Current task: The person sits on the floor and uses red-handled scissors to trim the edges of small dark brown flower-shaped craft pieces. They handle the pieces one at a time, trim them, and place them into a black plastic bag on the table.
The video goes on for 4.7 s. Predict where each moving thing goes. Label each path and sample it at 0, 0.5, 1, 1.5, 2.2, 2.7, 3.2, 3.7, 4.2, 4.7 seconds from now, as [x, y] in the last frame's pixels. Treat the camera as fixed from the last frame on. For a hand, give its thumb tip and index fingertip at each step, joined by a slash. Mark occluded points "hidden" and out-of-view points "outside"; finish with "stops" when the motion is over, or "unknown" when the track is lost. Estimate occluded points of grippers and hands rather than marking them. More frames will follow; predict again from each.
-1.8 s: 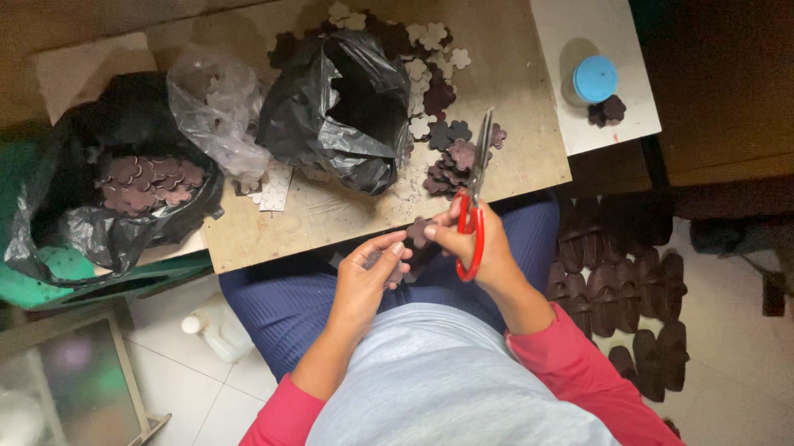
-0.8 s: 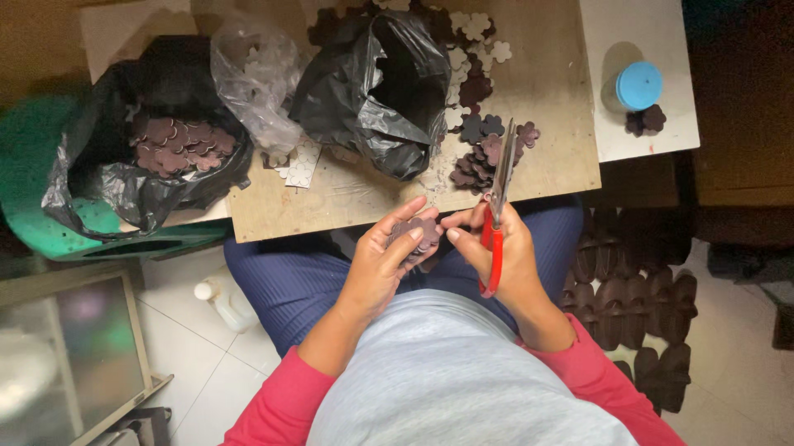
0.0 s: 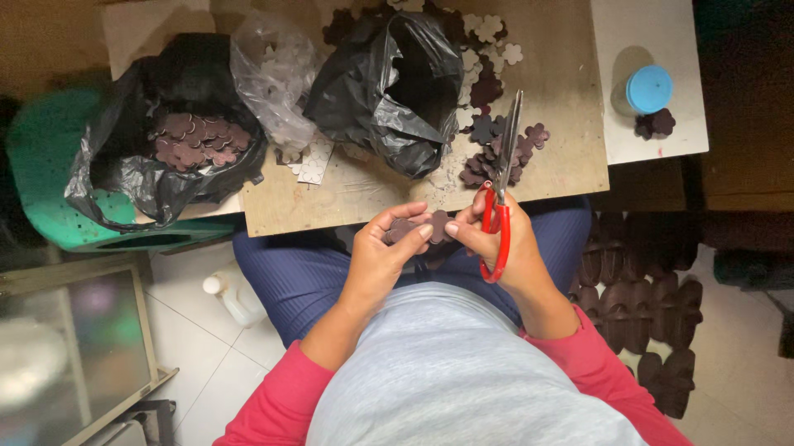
red-handled scissors: [500, 192] [543, 178] [501, 197] [515, 189] [584, 141] [504, 194] [504, 192] [497, 198] [462, 240] [460, 252]
small stack of brown flower pieces: [401, 230] [403, 231] [405, 227] [404, 225] [424, 234] [411, 234] [414, 239] [404, 235] [390, 229] [385, 232]
brown flower piece: [437, 227] [442, 224] [446, 218] [444, 214] [541, 135] [534, 136] stops
brown flower piece: hidden hidden hidden hidden hidden [447, 224] [445, 230] [431, 226] [405, 215] [404, 222]
left hand: [425, 230]/[424, 206] [430, 228]/[426, 211] [433, 223]/[429, 208] [430, 218]/[425, 204] [422, 224]/[427, 195] [432, 226]/[436, 221] [442, 233]/[442, 219] [429, 228]/[426, 217] [407, 217]/[405, 195] [407, 220]/[404, 208]
right hand: [452, 226]/[476, 209] [482, 201]/[507, 190] [457, 230]/[479, 212] [466, 222]/[489, 207] [542, 148]/[565, 148] [456, 220]/[481, 209] [465, 224]/[482, 212] [454, 229]/[473, 216] [449, 266]/[465, 244] [443, 279]/[474, 248]

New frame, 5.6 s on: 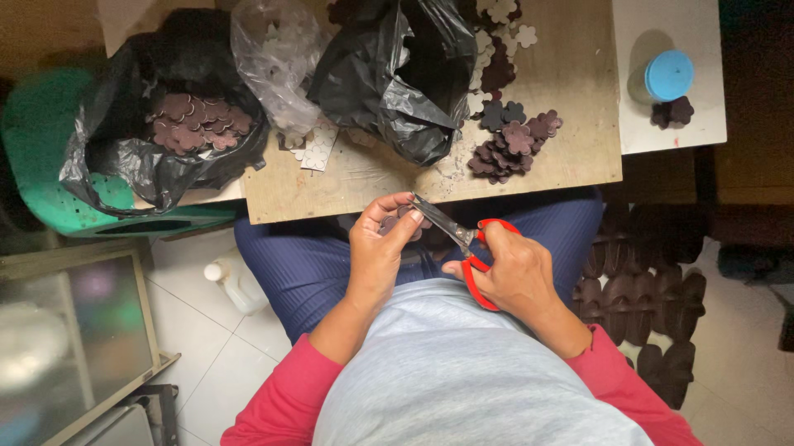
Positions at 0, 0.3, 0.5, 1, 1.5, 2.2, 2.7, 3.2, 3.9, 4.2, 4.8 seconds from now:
red-handled scissors: [468, 243] [468, 241] [469, 242] [473, 233] [496, 197] [619, 120] [508, 192] [520, 183] [510, 188] [517, 185] [622, 124]
small stack of brown flower pieces: [392, 224] [393, 224] [390, 223] [389, 223] [418, 234] [425, 230] [419, 228] [408, 227] [402, 226] [414, 232] [416, 232]
brown flower piece: [413, 214] [414, 214] [412, 213] [414, 217] [434, 222] [558, 121] [549, 123] [549, 123] [549, 123] [549, 123] hidden
brown flower piece: hidden hidden hidden hidden hidden hidden [447, 217] [450, 226] [440, 211] [449, 211] [554, 131]
left hand: [416, 214]/[413, 199] [418, 215]/[414, 199] [416, 215]/[411, 197] [417, 214]/[412, 193] [410, 201]/[433, 192] [427, 224]/[433, 186] [446, 223]/[449, 214] [431, 218]/[435, 204] [432, 214]/[429, 203] [422, 208]/[434, 203] [416, 219]/[420, 183]
right hand: [443, 270]/[483, 237] [445, 270]/[485, 239] [446, 271]/[486, 240] [459, 257]/[485, 245] [454, 225]/[476, 218] [565, 130]/[590, 137] [461, 220]/[486, 209] [468, 219]/[491, 207] [458, 225]/[483, 209] [463, 219]/[486, 207] [563, 141]/[589, 142]

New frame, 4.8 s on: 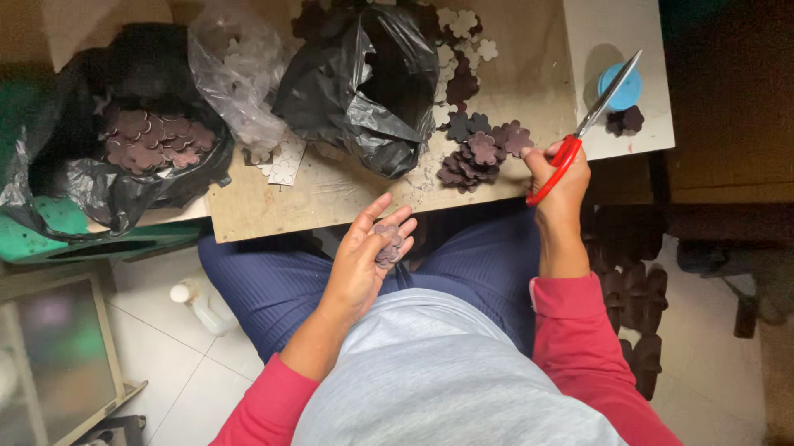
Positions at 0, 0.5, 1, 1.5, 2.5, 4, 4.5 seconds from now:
red-handled scissors: [579, 134] [497, 178] [480, 189] [484, 192] [446, 241] [436, 243] [437, 246]
small stack of brown flower pieces: [387, 245] [404, 236] [383, 251] [390, 246] [360, 238] stops
brown flower piece: hidden [411, 226] [419, 231] [417, 227] [385, 221] [386, 228] [387, 230]
left hand: [386, 233]/[390, 196] [409, 229]/[411, 224] [374, 214]/[399, 221] [423, 239]/[417, 230] [385, 221]/[380, 208] [387, 224]/[382, 201] [389, 225]/[385, 201]
right hand: [526, 150]/[550, 151] [454, 207]/[478, 200] [434, 223]/[456, 212] [435, 222]/[456, 212] [432, 263]/[438, 249] [416, 280]/[451, 235] [416, 284]/[451, 237]

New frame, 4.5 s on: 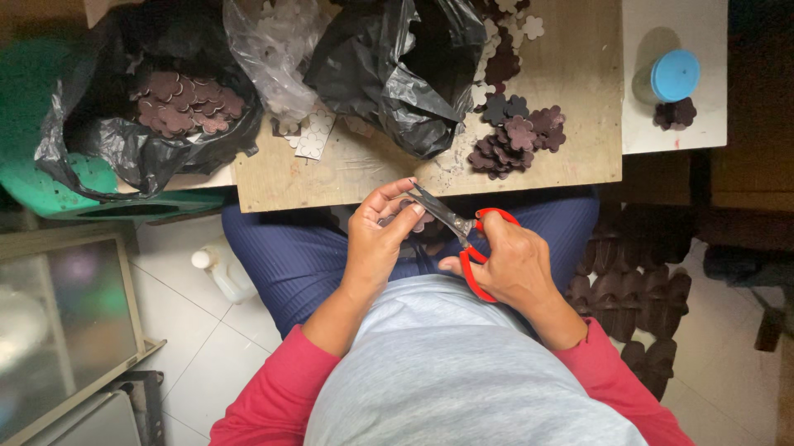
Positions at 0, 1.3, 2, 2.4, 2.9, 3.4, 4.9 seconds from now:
red-handled scissors: [465, 232] [498, 194] [624, 128] [526, 177] [512, 184] [465, 225] [452, 232]
small stack of brown flower pieces: [390, 221] [403, 227] [410, 224] [429, 214] hidden hidden hidden
brown flower piece: [416, 212] [437, 219] [554, 123] hidden hidden hidden hidden
brown flower piece: hidden hidden hidden [437, 207] [438, 207] [420, 204] [412, 213]
left hand: [418, 207]/[415, 181] [431, 213]/[435, 190] [415, 215]/[401, 175] [440, 209]/[443, 207] [441, 218]/[442, 203] [422, 206]/[425, 198] [417, 209]/[421, 202]
right hand: [440, 269]/[481, 224] [448, 223]/[473, 215] [566, 136]/[589, 142] [479, 202]/[503, 198] [458, 208]/[481, 199] [446, 246]/[460, 225] [429, 263]/[464, 221]

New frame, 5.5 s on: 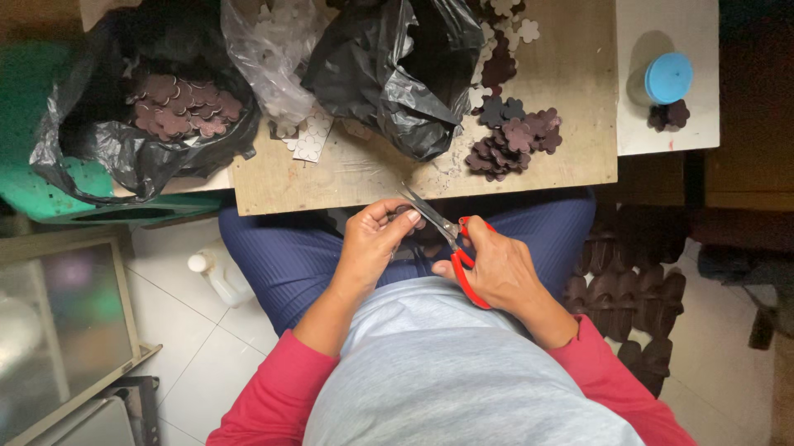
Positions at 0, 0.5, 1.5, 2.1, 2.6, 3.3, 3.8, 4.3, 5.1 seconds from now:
red-handled scissors: [453, 237] [479, 206] [592, 146] [498, 201] [506, 192] [510, 192] [457, 231] stops
brown flower piece: [408, 216] [421, 215] [527, 146] hidden hidden hidden hidden hidden hidden
brown flower piece: hidden hidden [398, 232] [434, 212] [442, 224] [442, 217] [424, 214] stops
left hand: [412, 215]/[417, 206] [412, 211]/[423, 202] [389, 206]/[406, 202] [430, 217]/[429, 186] [405, 204]/[418, 194] [442, 225]/[434, 198] [422, 211]/[419, 195] stops
right hand: [435, 270]/[467, 237] [445, 229]/[458, 226] [536, 158]/[561, 158] [459, 220]/[481, 213] [458, 217]/[482, 207] [461, 220]/[484, 208] [441, 267]/[464, 228] [437, 263]/[470, 219] [438, 264]/[468, 225]

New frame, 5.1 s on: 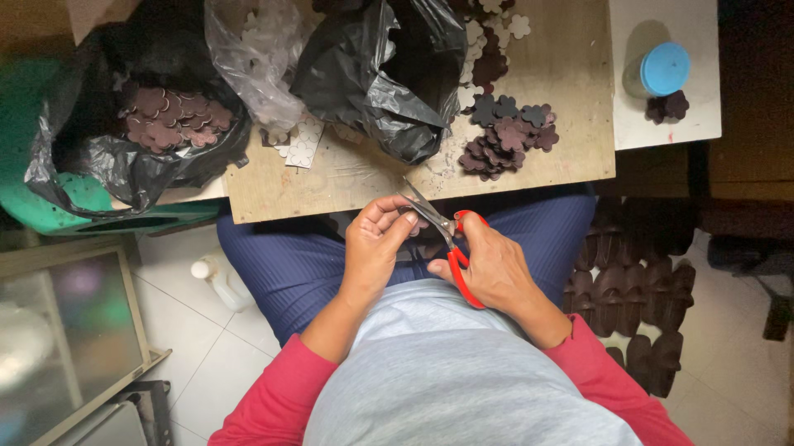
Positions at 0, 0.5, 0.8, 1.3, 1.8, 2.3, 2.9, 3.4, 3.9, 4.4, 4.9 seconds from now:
red-handled scissors: [450, 232] [449, 230] [474, 209] [503, 196] [618, 122] [571, 102] [580, 76] stops
brown flower piece: [414, 219] [412, 215] [418, 215] [440, 227] [544, 131] [546, 133] [546, 133] [546, 133] [546, 133] hidden hidden
bunch of dark brown flower pieces: [493, 151] [493, 151] [493, 151] [493, 151] [493, 151] [507, 143] [482, 159] [476, 156] [452, 160] [502, 127] [498, 145]
black plastic bag: [382, 74] [382, 74] [382, 74] [382, 74] [382, 74] [382, 74] [382, 74] [382, 74] [369, 61] [360, 47] [367, 52]
left hand: [411, 216]/[412, 201] [408, 212]/[408, 198] [417, 217]/[411, 196] [431, 218]/[433, 208] [447, 221]/[451, 208] [521, 163]/[504, 114] [487, 181]/[497, 138] [471, 177]/[460, 136] [399, 153]/[378, 118] [368, 90]/[336, 100] [367, 101]/[332, 86]
right hand: [431, 268]/[460, 227] [433, 262]/[466, 234] [454, 228]/[458, 233] [456, 227]/[479, 214] [561, 139]/[588, 138] [546, 121]/[574, 119] [566, 109]/[602, 92] [479, 185]/[506, 111] [456, 180]/[448, 145] [510, 122]/[502, 100] [519, 136]/[492, 113]

